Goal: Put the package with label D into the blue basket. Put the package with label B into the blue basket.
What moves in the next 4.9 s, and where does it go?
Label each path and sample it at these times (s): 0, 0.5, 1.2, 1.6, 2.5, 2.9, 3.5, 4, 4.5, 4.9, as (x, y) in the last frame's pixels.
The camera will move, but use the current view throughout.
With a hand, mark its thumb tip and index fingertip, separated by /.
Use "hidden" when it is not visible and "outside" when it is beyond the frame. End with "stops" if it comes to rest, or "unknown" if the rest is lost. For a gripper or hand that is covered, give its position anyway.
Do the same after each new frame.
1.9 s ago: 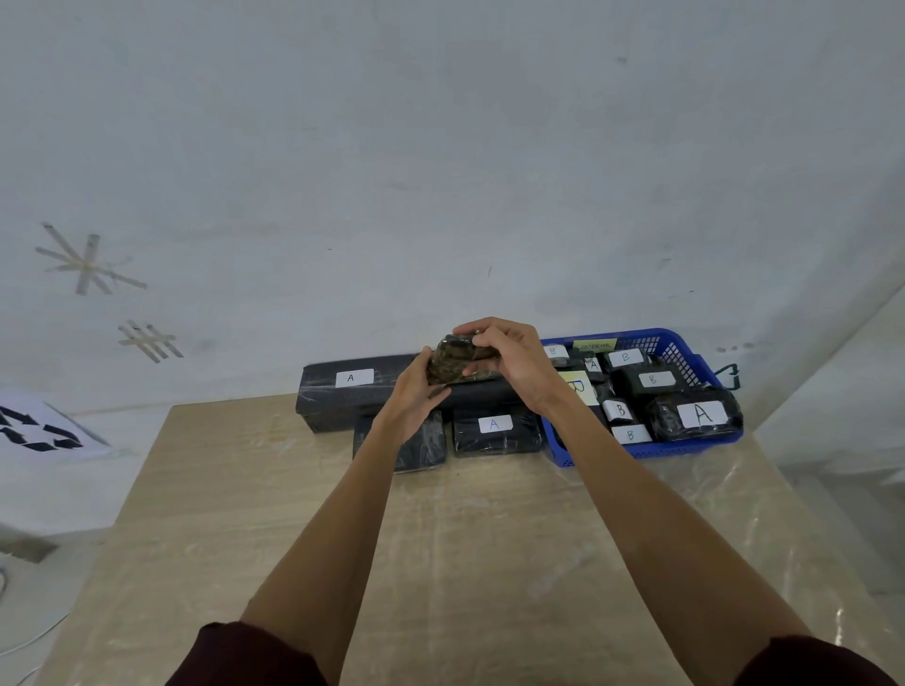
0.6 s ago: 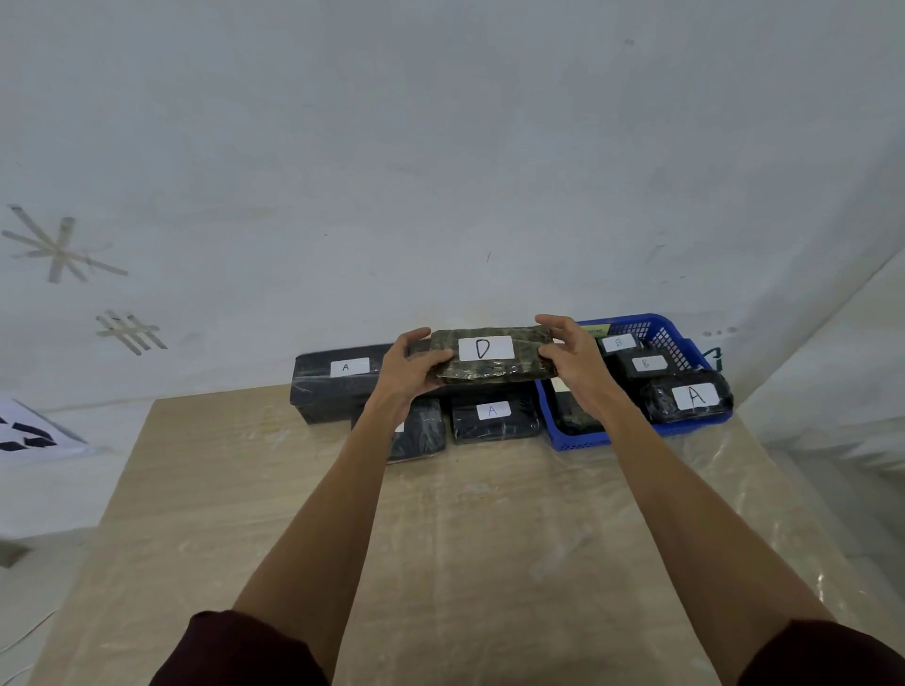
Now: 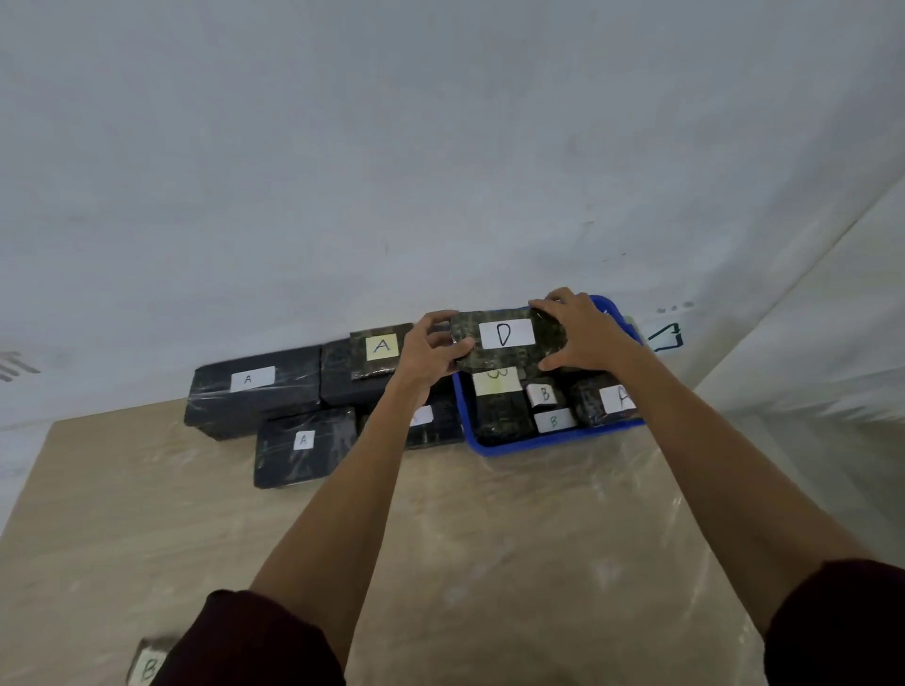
camouflage package with white D label: (506, 339) (564, 312) (562, 324) stops
small square package with yellow B label: (150, 665) (150, 665) (150, 665) (150, 665) (150, 665) (150, 665) (156, 674) (208, 590) (297, 455) (319, 398)
left hand: (472, 345)/(458, 321) (457, 356)/(447, 347) (454, 362)/(448, 359) (454, 362)/(446, 358) (259, 486)/(269, 481) outside/(94, 674) outside/(129, 679) (177, 615)/(180, 598) (285, 475)/(276, 450) (309, 408)/(300, 389)
right hand: (538, 367)/(535, 302) (597, 335)/(591, 288) (593, 341)/(587, 295) (594, 344)/(587, 294) (371, 445)/(383, 426) (184, 641)/(194, 619) outside/(180, 645) (206, 599)/(207, 564) (297, 473)/(291, 434) (321, 411)/(309, 377)

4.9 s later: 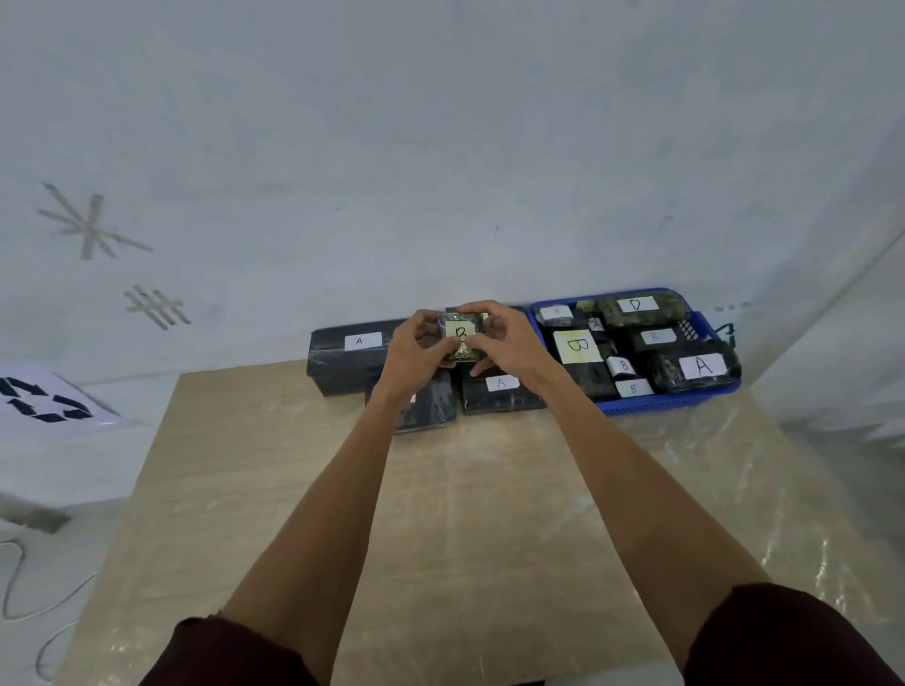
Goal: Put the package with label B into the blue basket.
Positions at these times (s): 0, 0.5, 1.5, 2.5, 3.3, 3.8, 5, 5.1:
small square package with yellow B label: (461, 335) (449, 304) (437, 297) (438, 300) stops
left hand: (458, 339)/(449, 325) (441, 309)/(434, 292) (424, 284)/(428, 286) (431, 310)/(424, 288) (427, 308)/(423, 289) (426, 310)/(425, 288) (426, 294)/(430, 300) (425, 295)/(429, 302)
right hand: (469, 342)/(459, 314) (456, 311)/(449, 282) (441, 282)/(430, 286) (449, 298)/(442, 290) (439, 310)/(440, 285) (441, 306)/(441, 293) (439, 292)/(433, 301) (438, 294)/(433, 303)

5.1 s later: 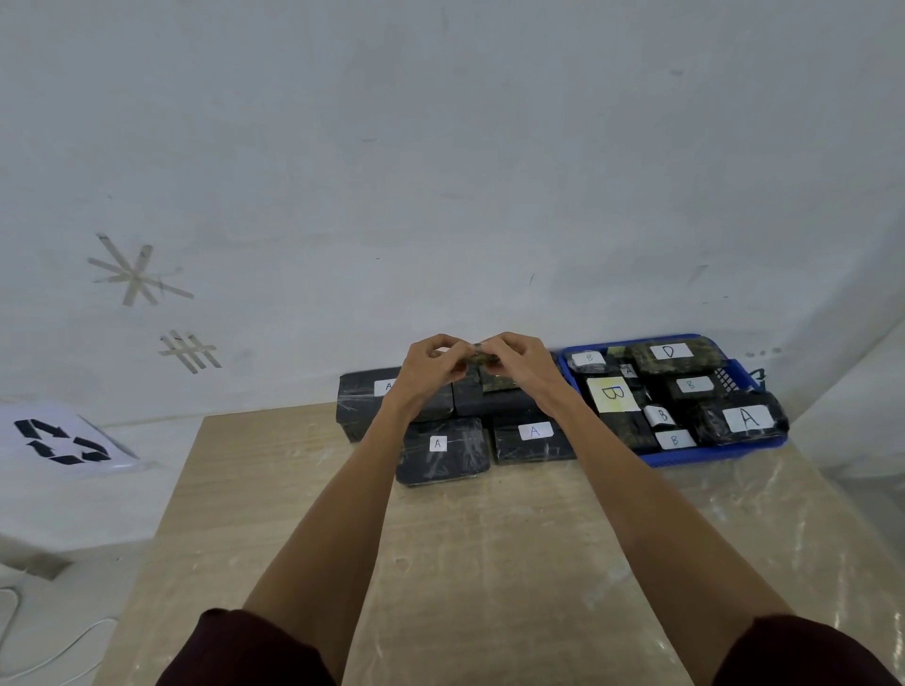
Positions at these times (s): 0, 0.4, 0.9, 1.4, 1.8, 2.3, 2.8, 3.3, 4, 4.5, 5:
small square package with yellow B label: (478, 355) (483, 350) (496, 351) (499, 349) (481, 351) (474, 349) (474, 348) (479, 345) (487, 350) (554, 360) (667, 366)
left hand: (470, 347)/(472, 353) (473, 345)/(469, 350) (475, 352)/(477, 352) (479, 348)/(478, 349) (466, 336)/(472, 353) (463, 337)/(473, 347) (461, 335)/(474, 343) (468, 343)/(478, 343) (472, 351)/(470, 344) (542, 373)/(532, 363) (590, 398)/(580, 391)
right hand: (482, 345)/(476, 354) (481, 361)/(479, 349) (493, 370)/(486, 351) (494, 369)/(487, 352) (484, 365)/(487, 350) (485, 337)/(474, 344) (488, 349)/(486, 338) (494, 352)/(491, 340) (507, 358)/(507, 343) (561, 370)/(562, 364) (680, 366)/(692, 354)

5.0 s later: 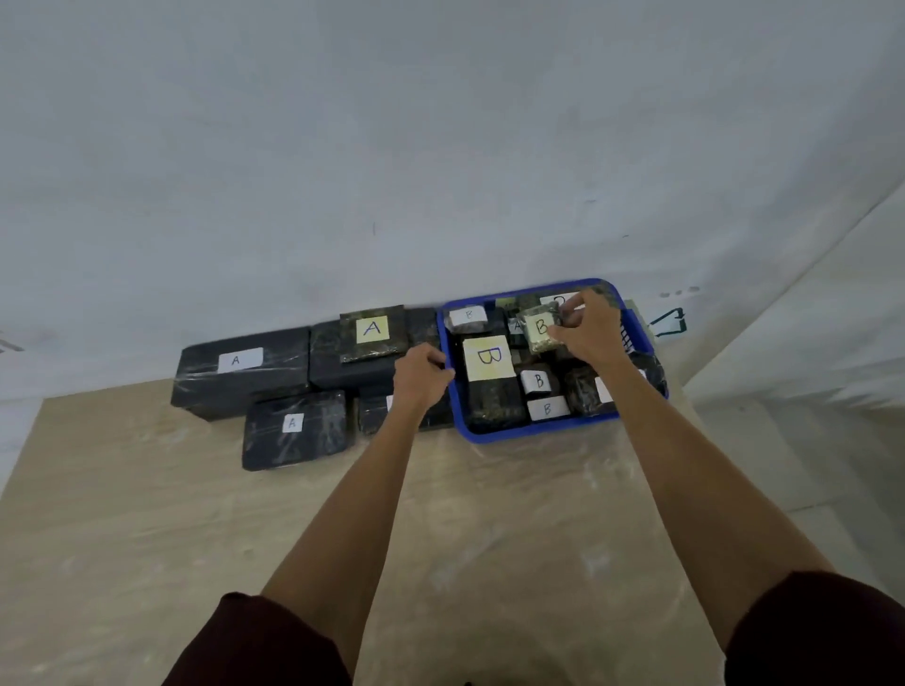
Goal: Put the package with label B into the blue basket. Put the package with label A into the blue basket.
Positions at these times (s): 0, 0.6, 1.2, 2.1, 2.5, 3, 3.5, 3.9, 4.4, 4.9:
small square package with yellow B label: (540, 328) (526, 354) stops
slim dark package with white A label: hidden outside outside outside outside outside (115, 591) (140, 524) (190, 495) (199, 497)
left hand: (449, 370)/(441, 361) (447, 373)/(442, 363) (447, 374)/(441, 362) (263, 487)/(273, 478) (69, 674)/(95, 642) outside (108, 592)/(97, 564) (154, 515)/(144, 483) (190, 491)/(176, 460) (193, 488)/(171, 463)
right hand: (550, 330)/(566, 315) (539, 357)/(547, 350) (545, 354)/(553, 343) (359, 461)/(358, 467) outside/(189, 670) outside (186, 571)/(201, 543) (199, 511)/(191, 474) (246, 476)/(246, 446) (253, 463)/(261, 460)

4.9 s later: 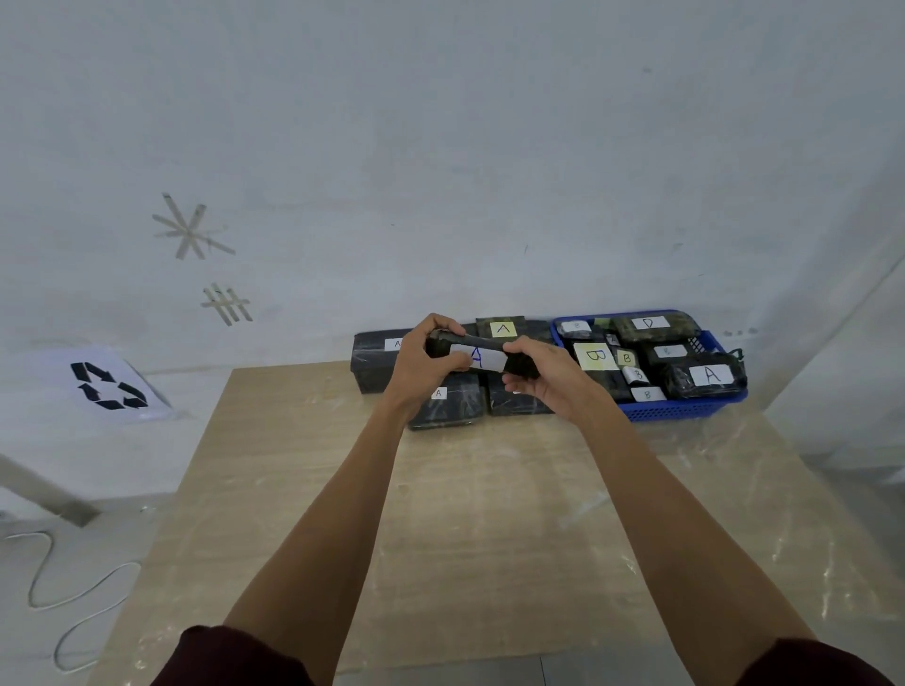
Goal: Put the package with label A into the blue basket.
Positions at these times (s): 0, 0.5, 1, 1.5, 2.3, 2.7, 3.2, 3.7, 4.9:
slim dark package with white A label: (482, 355) (472, 351) (464, 351) (467, 350) (469, 351) (463, 350) (466, 342) (466, 342) (481, 347)
left hand: (468, 357)/(461, 338) (461, 344)/(454, 340) (460, 349)/(449, 332) (453, 348)/(440, 336) (455, 352)/(443, 334) (453, 357)/(444, 334) (448, 344)/(445, 339) (448, 346)/(449, 339) (461, 337)/(480, 330)
right hand: (501, 349)/(496, 355) (490, 348)/(487, 345) (488, 343)/(481, 345) (483, 350)/(484, 333) (485, 345)/(488, 330) (486, 342)/(485, 342) (483, 338)/(487, 334) (483, 340)/(488, 336) (492, 373)/(482, 352)

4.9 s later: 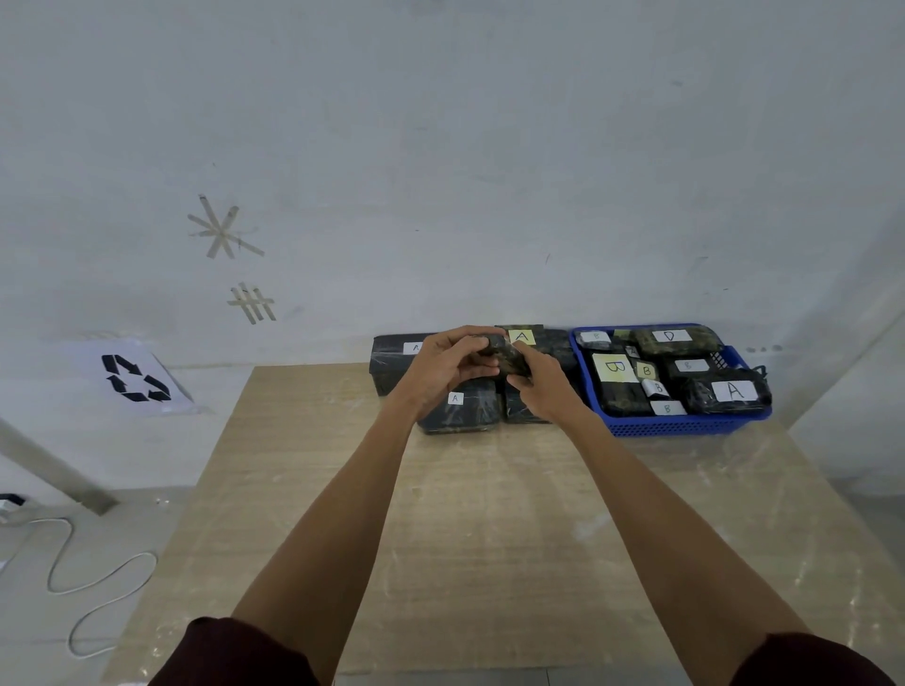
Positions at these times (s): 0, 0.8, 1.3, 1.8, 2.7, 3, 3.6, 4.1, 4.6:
slim dark package with white A label: (505, 354) (501, 345) (488, 346) (487, 347) (511, 354) (535, 362) (616, 355) (681, 333) (694, 362)
left hand: (485, 343)/(504, 337) (477, 330)/(495, 330) (465, 340)/(460, 340) (466, 344)/(469, 352) (472, 355)/(467, 347) (502, 359)/(491, 345) (589, 353)/(577, 342) (604, 354)/(596, 348) (582, 375)/(568, 366)
right hand: (513, 381)/(504, 359) (513, 368)/(507, 348) (503, 345)/(503, 345) (519, 334)/(495, 329) (553, 354)/(539, 340) (574, 369)/(565, 350) (632, 370)/(628, 338) (702, 345)/(693, 321) (717, 372)/(703, 350)

